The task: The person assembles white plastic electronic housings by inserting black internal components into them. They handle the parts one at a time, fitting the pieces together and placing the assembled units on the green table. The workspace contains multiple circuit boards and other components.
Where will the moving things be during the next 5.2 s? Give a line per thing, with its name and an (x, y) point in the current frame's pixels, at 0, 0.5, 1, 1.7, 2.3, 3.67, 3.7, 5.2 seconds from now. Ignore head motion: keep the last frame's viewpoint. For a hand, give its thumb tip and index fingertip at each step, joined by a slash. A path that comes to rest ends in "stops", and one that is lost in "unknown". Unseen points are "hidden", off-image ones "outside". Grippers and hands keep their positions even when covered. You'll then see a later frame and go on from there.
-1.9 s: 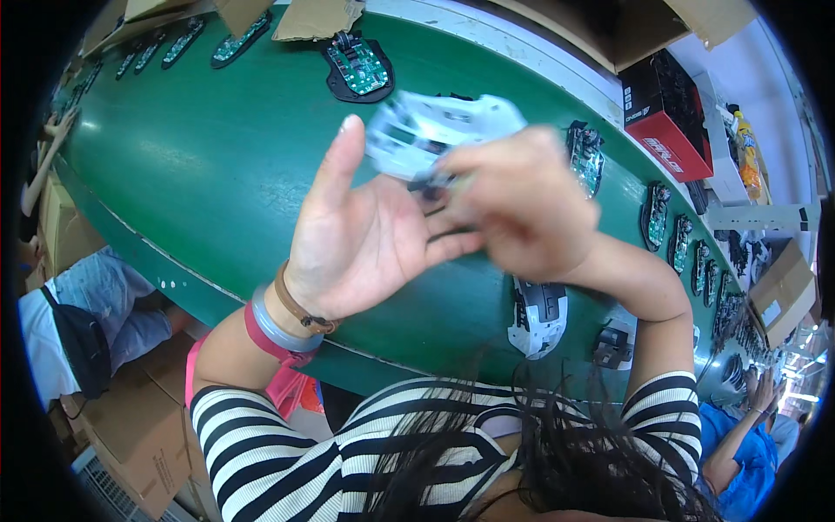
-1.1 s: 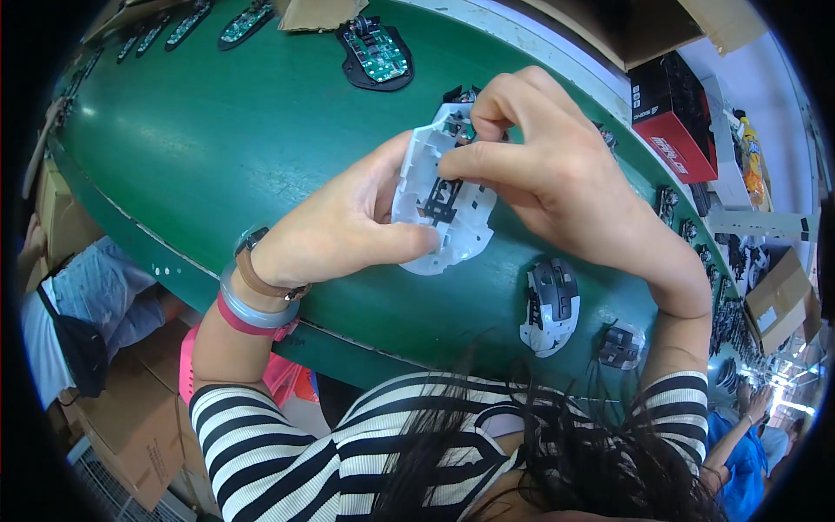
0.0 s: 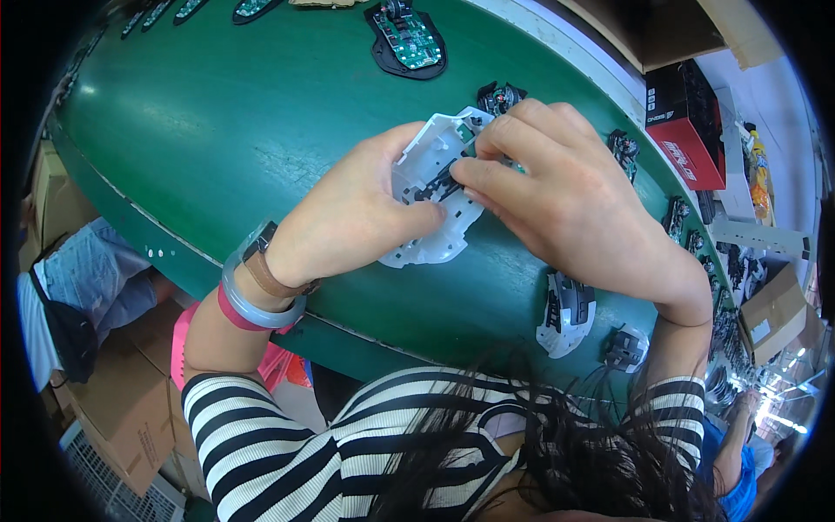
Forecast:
white mouse housing with black buttons: (440, 187) (440, 187) (443, 189) (426, 140) (427, 150) (486, 107) (480, 98) (427, 169)
black plastic insert: (441, 185) (426, 187) (432, 183) (427, 138) (425, 143) (477, 128) (471, 117) hidden
left hand: (445, 221)/(459, 157) (433, 215)/(450, 154) (414, 211)/(432, 142) (411, 135)/(434, 117) (409, 143)/(426, 127) (462, 194)/(464, 96) (461, 197)/(463, 99) (448, 209)/(445, 125)
right hand: (498, 198)/(469, 178) (474, 199)/(455, 169) (453, 187)/(451, 127) (469, 177)/(441, 129) (461, 193)/(451, 139) (480, 188)/(478, 128) (475, 181)/(475, 112) (499, 152)/(487, 131)

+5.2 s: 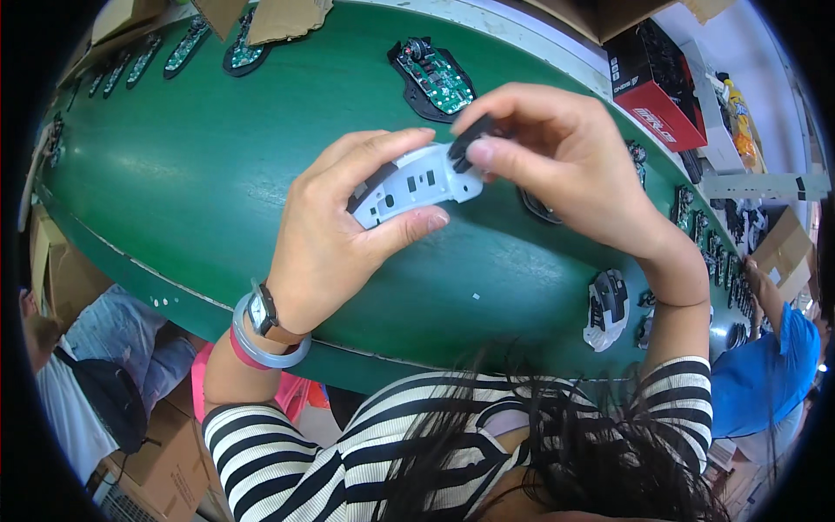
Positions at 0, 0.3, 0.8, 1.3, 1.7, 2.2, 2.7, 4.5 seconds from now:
white mouse housing with black buttons: (412, 183) (409, 181) (397, 183) (369, 179) (359, 191) (470, 204) (460, 202) (579, 265)
black side button piece: (471, 141) (451, 147) (436, 149) (450, 171) (460, 187) (472, 205) (457, 220) hidden
left hand: (440, 219)/(423, 136) (437, 211)/(420, 129) (429, 215)/(404, 128) (390, 207)/(373, 143) (394, 218)/(371, 149) (473, 244)/(462, 167) (471, 234)/(411, 88) unknown
right hand: (480, 154)/(466, 135) (465, 167)/(456, 144) (456, 171)/(453, 155) (406, 198)/(418, 173) (410, 213)/(422, 193) (487, 209)/(502, 133) (476, 249)/(461, 150) (567, 351)/(556, 311)

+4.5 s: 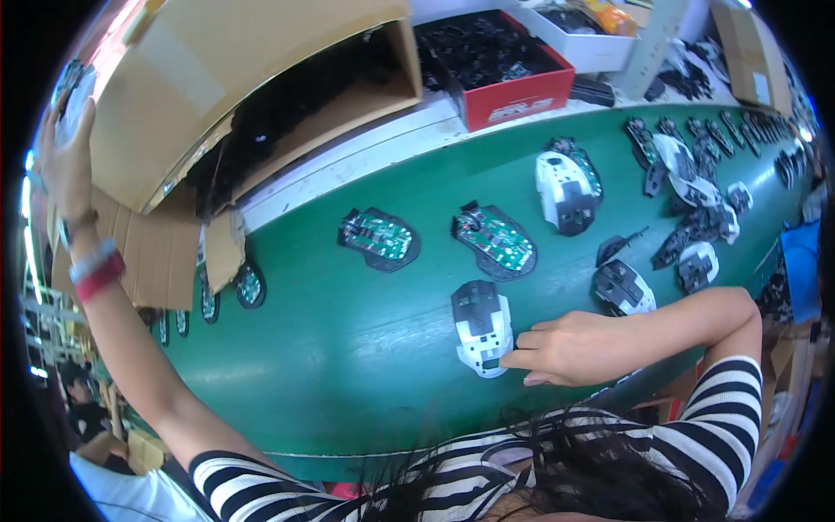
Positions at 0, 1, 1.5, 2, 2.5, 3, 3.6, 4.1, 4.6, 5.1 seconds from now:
white mouse housing with black buttons: (483, 329) (453, 373) stops
white mouse housing with black buttons: (73, 97) (265, 371) (322, 348) (250, 388) (322, 356) (317, 353) (309, 358) (300, 359) (308, 359) (297, 364)
white mouse housing with black buttons: hidden (235, 369) (291, 364) (281, 383) stops
black plastic insert: hidden hidden (342, 266) (394, 311) (319, 358) (316, 350) (313, 356) (302, 358) (308, 357) (297, 359)
left hand: (80, 123)/(67, 101) (291, 388)/(250, 370) (366, 386)/(345, 351) (286, 401)/(216, 378) (287, 369)/(311, 328) (320, 367)/(303, 326) (314, 373)/(289, 340) (301, 372)/(283, 342) (307, 369)/(291, 344) (297, 372)/(276, 346)
right hand: (532, 386)/(506, 362) (428, 103)/(428, 98) (351, 260)/(342, 251) (409, 314)/(403, 303) (347, 349)/(323, 346) (345, 355)/(330, 347) (345, 344)/(324, 349) (329, 346)/(315, 342) (332, 352)/(317, 343) (319, 362)/(291, 340)

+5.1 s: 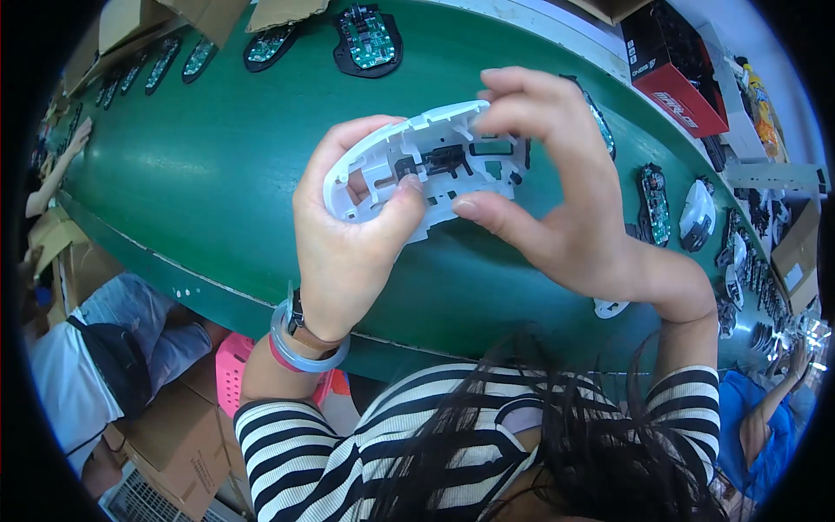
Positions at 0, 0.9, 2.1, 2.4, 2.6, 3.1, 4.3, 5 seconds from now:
white mouse housing with black buttons: (424, 170) (409, 197) (485, 176) (431, 142) (393, 147) (343, 157) (549, 211) (498, 245)
white mouse housing with black buttons: (352, 184) (352, 184) (352, 184) (352, 184) (352, 184) (352, 184) (352, 184) (370, 169)
black plastic insert: (431, 163) (445, 177) hidden hidden hidden hidden hidden hidden
black side button piece: hidden hidden hidden hidden (643, 43) (394, 139) hidden hidden
left hand: (418, 182)/(400, 125) (419, 193)/(426, 158) (468, 242)/(443, 130) (433, 198)/(394, 95) (433, 209)/(379, 74) (409, 197)/(377, 109) (398, 256)/(493, 189) (370, 217)/(370, 123)
right hand: (474, 188)/(481, 132) (488, 198)/(437, 184) (686, 65)/(693, 54) (684, 59)/(690, 51) (644, 58)/(648, 27) (426, 140)/(376, 80) (540, 240)/(567, 165) (537, 2)/outside

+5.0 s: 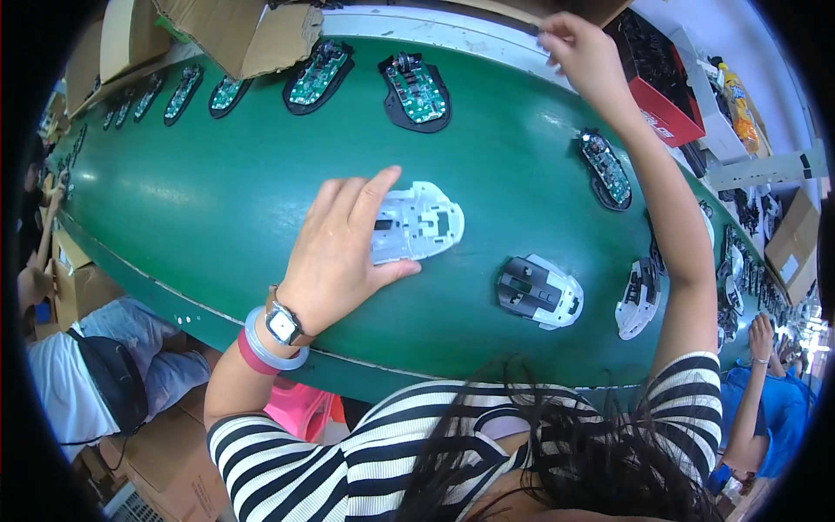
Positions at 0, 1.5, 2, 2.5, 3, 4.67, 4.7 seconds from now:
white mouse housing with black buttons: (407, 224) (415, 215) (428, 183) (396, 212) (397, 217) (375, 156) (370, 155)
black plastic insert: hidden (416, 213) (428, 186) (395, 202) hidden (383, 174) (378, 171)
black side button piece: hidden hidden hidden hidden hidden (407, 117) (387, 128)
left hand: (395, 267)/(397, 172) (415, 251)/(427, 167) (391, 229)/(407, 167) (390, 212)/(405, 186) (385, 223)/(403, 190) (352, 194)/(367, 129) (353, 195)/(366, 124)
right hand: (548, 43)/(545, 35) (457, 218)/(440, 197) (462, 199)/(438, 134) (457, 224)/(407, 199) (460, 235)/(397, 207) (456, 113)/(415, 45) (424, 131)/(388, 64)

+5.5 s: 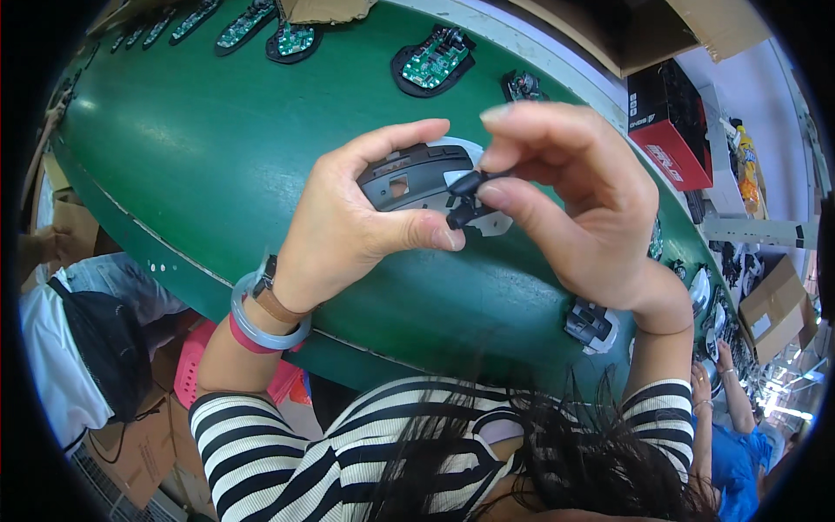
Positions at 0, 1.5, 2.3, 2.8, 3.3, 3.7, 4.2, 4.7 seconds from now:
white mouse housing with black buttons: (431, 183) (431, 183) (531, 299) stops
white mouse housing with black buttons: hidden hidden hidden (349, 9) (447, 184) (416, 160) (396, 152) (387, 162)
black plastic insert: hidden hidden hidden hidden hidden hidden (467, 157) (397, 174)
left hand: (474, 242)/(440, 130) (438, 229)/(412, 89) unknown
right hand: (490, 198)/(488, 119) (438, 231)/(467, 162) (569, 275)/(600, 219) (591, 31)/(591, 29) (594, 44)/(593, 38) (547, 94)/(536, 80) (458, 173)/(470, 153) (433, 200)/(438, 185)

